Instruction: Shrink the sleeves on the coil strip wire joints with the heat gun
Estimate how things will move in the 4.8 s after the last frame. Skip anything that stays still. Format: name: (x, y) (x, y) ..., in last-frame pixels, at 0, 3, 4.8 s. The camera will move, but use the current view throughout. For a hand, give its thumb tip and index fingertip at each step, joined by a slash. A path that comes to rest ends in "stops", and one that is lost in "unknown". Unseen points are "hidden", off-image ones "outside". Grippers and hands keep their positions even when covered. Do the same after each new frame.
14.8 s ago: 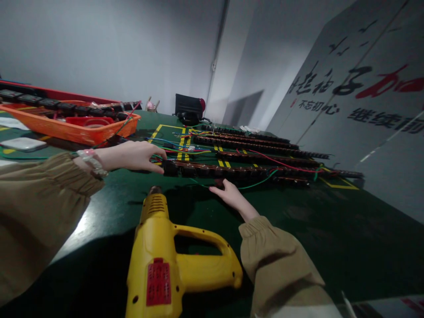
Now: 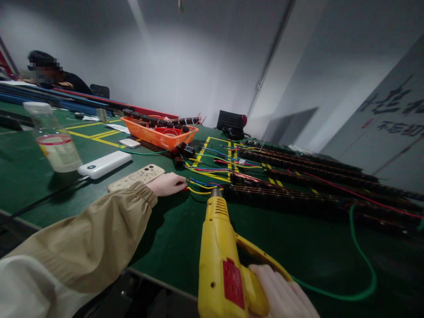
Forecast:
yellow heat gun: hidden (178, 265) (223, 251)

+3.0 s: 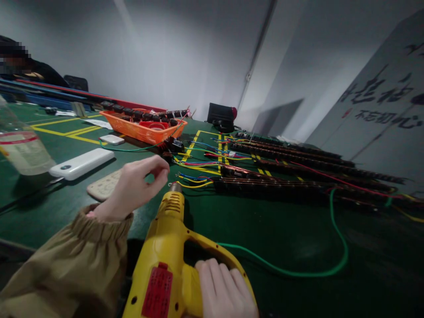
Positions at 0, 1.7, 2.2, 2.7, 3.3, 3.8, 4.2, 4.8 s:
yellow heat gun: (166, 263) (214, 243) (182, 253) (173, 252) (202, 249) (218, 240) (221, 234) (195, 248)
left hand: (166, 179)/(166, 181) (177, 187)/(178, 186) stops
right hand: (185, 294)/(198, 264) (240, 284)/(235, 256) (204, 283)/(210, 261) (196, 280)/(202, 260) (228, 273)/(227, 258) (246, 271)/(241, 254) (246, 267)/(244, 250) (216, 280)/(219, 259)

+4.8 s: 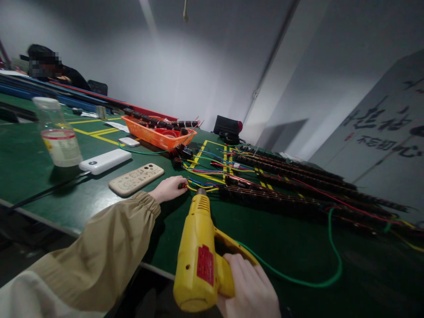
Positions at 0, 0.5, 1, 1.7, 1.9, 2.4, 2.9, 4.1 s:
yellow heat gun: (200, 247) (182, 243) (183, 243) (186, 245) (200, 246) (219, 243) (221, 241) (190, 246)
right hand: (218, 278)/(222, 259) (202, 270)/(205, 250) (203, 284)/(214, 270) (213, 282)/(220, 271) (225, 284)/(232, 271) (241, 280)/(251, 268) (241, 282)/(254, 267) (206, 286)/(223, 265)

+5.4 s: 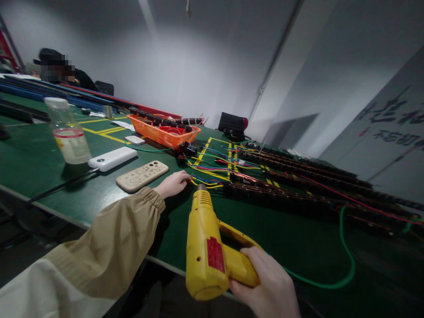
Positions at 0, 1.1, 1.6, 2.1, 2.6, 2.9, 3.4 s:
yellow heat gun: (207, 241) (228, 238) (219, 241) (199, 241) (197, 240) (191, 236) (194, 237)
left hand: (185, 182)/(192, 183) (189, 178)/(194, 177) (192, 175)/(193, 179) (196, 178)/(189, 187) (195, 179)/(196, 183) stops
right hand: (230, 271)/(240, 259) (247, 277)/(259, 259) (236, 280)/(248, 257) (219, 278)/(231, 254) (215, 277)/(230, 253) (210, 270)/(222, 247) (212, 267)/(228, 256)

